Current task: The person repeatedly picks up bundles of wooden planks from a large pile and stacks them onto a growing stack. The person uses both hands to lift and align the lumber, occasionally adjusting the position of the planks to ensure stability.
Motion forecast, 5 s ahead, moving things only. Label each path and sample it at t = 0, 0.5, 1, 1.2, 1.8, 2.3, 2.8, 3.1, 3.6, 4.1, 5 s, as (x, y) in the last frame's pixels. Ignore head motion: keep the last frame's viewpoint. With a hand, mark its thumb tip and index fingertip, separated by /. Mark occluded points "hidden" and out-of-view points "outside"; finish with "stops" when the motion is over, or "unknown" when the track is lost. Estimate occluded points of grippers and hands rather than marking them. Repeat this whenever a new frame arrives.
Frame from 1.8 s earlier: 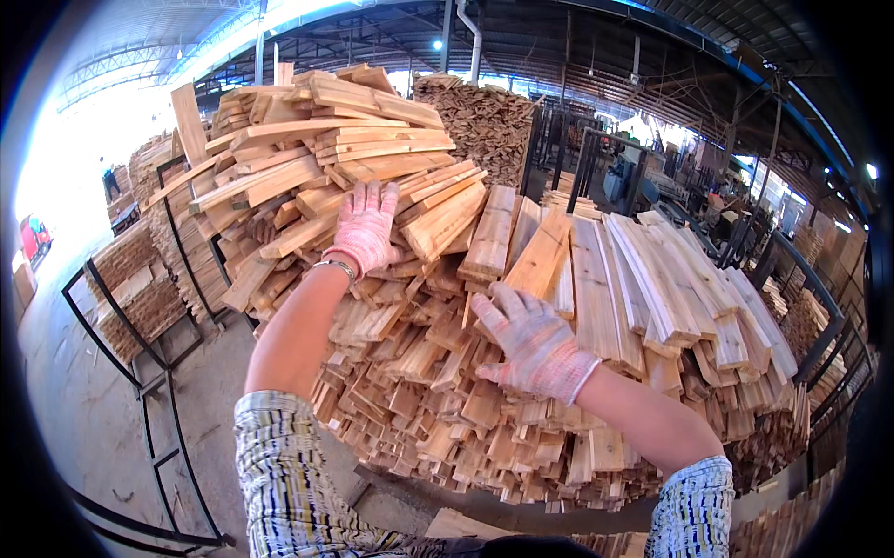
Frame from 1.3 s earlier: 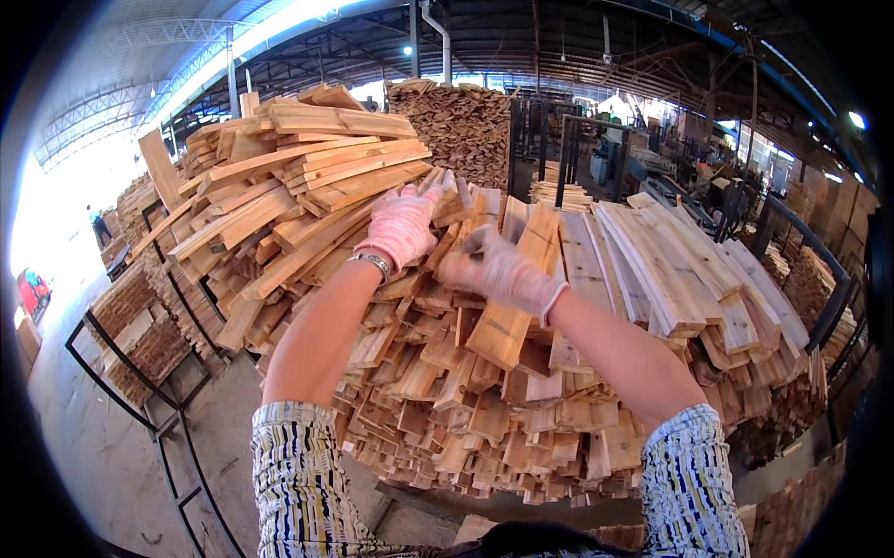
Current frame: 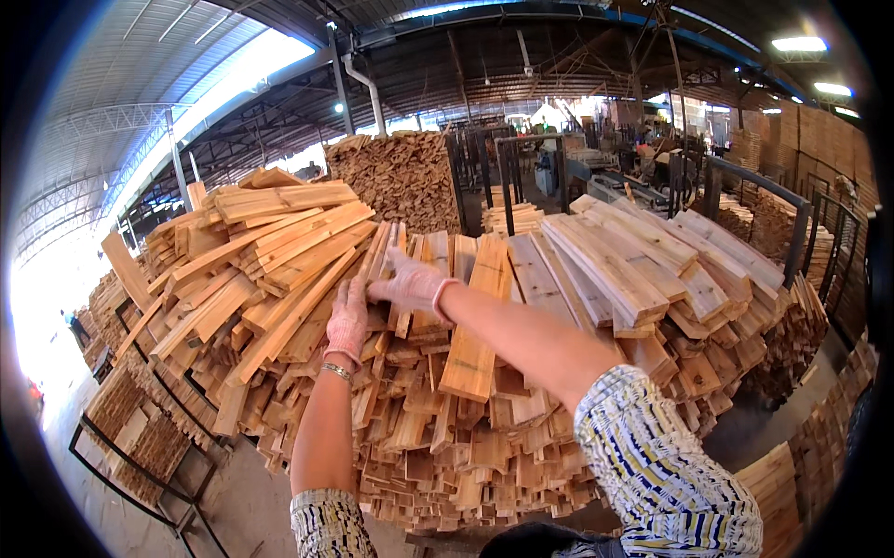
bundle of wooden planks: (383, 258) (392, 258) (437, 327) (457, 360) (467, 386) (643, 416) (771, 397) (775, 451) (787, 461) (729, 509) (730, 502)
left hand: (364, 284)/(357, 279) (371, 270)/(368, 273) (360, 331)/(389, 326) (395, 345)/(415, 349) (435, 416)/(437, 398) (563, 447)/(579, 412) (714, 459)/(729, 423) (726, 497)/(735, 486) (771, 479)/(782, 466) (730, 519)/(741, 488) (732, 514)/(744, 478)
right hand: (373, 293)/(396, 259) (392, 258)/(406, 251) (463, 306)/(459, 300) (518, 399)/(520, 334) (535, 440)/(550, 363) (666, 534)/(705, 441) (728, 516)/(788, 484) (749, 514)/(792, 513) unknown

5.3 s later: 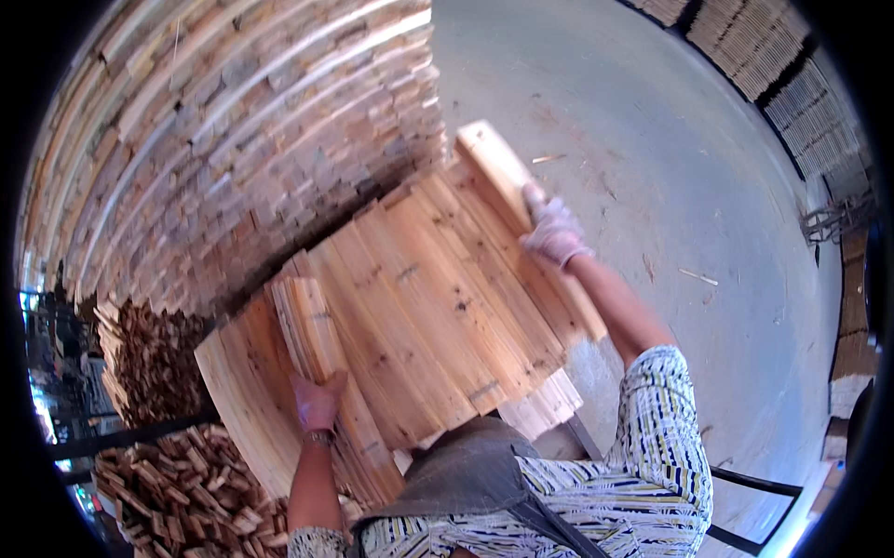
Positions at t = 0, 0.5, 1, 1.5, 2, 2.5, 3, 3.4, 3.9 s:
bundle of wooden planks: (324, 384) (328, 378) (314, 412) (314, 407) (338, 417) (338, 417) (338, 417) (338, 417) (329, 418)
small bunch of pale planks: (531, 223) (528, 231) (441, 323) (433, 328) (423, 329) (403, 332) (403, 332) (403, 332) (436, 333)
pale wooden plank: hidden hidden hidden hidden hidden (404, 226) (400, 215) (386, 217) (386, 217)
left hand: (339, 372)/(292, 365) (340, 373)/(302, 370) (328, 418)/(302, 398) (318, 418)/(292, 383) (267, 336)/(248, 305) (267, 340)/(248, 307) (262, 349)/(240, 313) (281, 361)/(247, 327) (332, 418)/(321, 386)
right hand: (526, 237)/(531, 188) (531, 234)/(534, 191) (486, 325)/(461, 286) (496, 327)/(469, 288) (502, 338)/(474, 293) (421, 225)/(388, 214) (384, 216)/(382, 205) (409, 302)/(395, 257) (481, 334)/(474, 301)

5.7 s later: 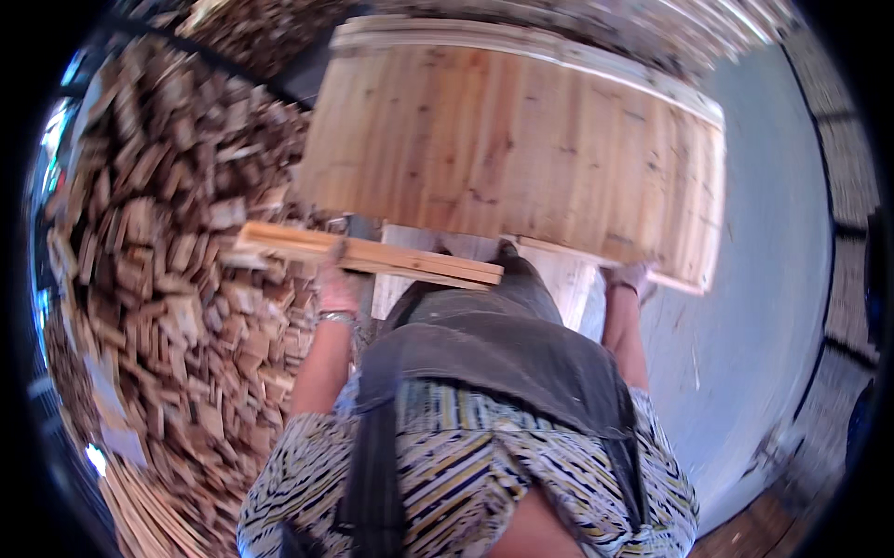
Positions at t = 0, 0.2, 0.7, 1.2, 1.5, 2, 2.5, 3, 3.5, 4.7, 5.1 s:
bundle of wooden planks: (366, 257) (386, 255) (406, 234) (322, 200) (406, 169) (419, 163) (425, 180) (421, 182) (421, 185) (391, 190) (412, 195)
small bunch of pale planks: (608, 265) (613, 289) (687, 290) (633, 182) (616, 200) (609, 197) (649, 212) (645, 224) (678, 237) (578, 202) (578, 202)
light wooden plank: (447, 35) (447, 35) (447, 35) (447, 35) (447, 35) (447, 35) (447, 35) (447, 35) (447, 35) (420, 37) (420, 41)
left hand: (339, 240)/(347, 238) (367, 234)/(376, 231) (384, 216)/(395, 210) (345, 198)/(317, 188) (440, 173)/(435, 138) (451, 161)/(458, 147) (427, 189)/(440, 157) (414, 199)/(433, 159) (407, 205)/(427, 157) (430, 195)/(438, 174) (444, 187)/(447, 170)
right hand: (658, 261)/(637, 247) (676, 287)/(654, 275) (743, 279)/(729, 281) (640, 212)/(658, 181) (632, 215)/(643, 191) (631, 215)/(642, 192) (656, 242)/(656, 199) (630, 242)/(621, 206) (621, 227)/(609, 212) (528, 65)/(524, 31) (527, 67)/(521, 41)

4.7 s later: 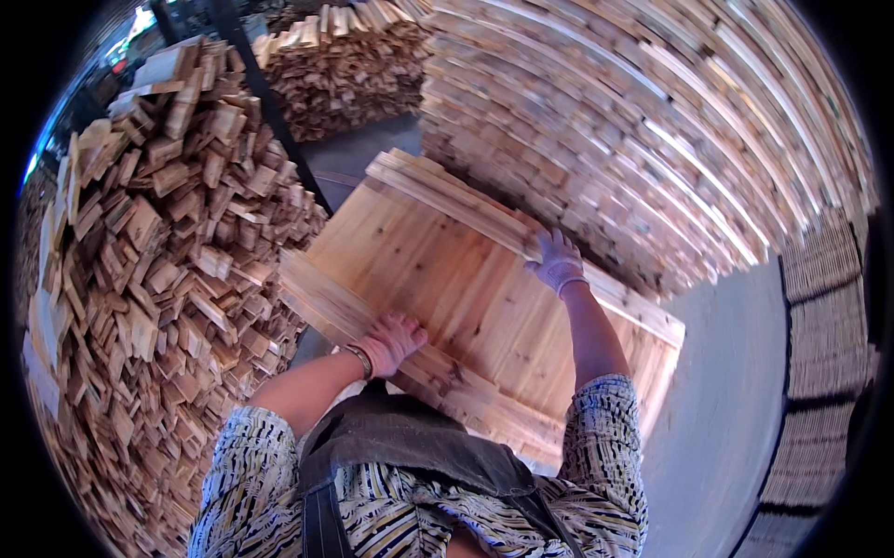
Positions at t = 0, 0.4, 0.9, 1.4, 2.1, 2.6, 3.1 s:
bundle of wooden planks: (370, 332) (386, 342) (401, 329) (409, 256) (374, 236) (366, 234) (374, 230)
left hand: (401, 351)/(415, 336) (416, 348)/(425, 333) (424, 340)/(433, 326) (450, 254)/(423, 211) (388, 239)/(367, 196) (366, 230)/(355, 207) (375, 225)/(367, 207)
right hand: (532, 264)/(542, 230) (530, 262)/(536, 236) (499, 283)/(520, 242) (501, 400)/(526, 376) (388, 283)/(434, 262) (360, 261)/(387, 240) (366, 264)/(405, 243)

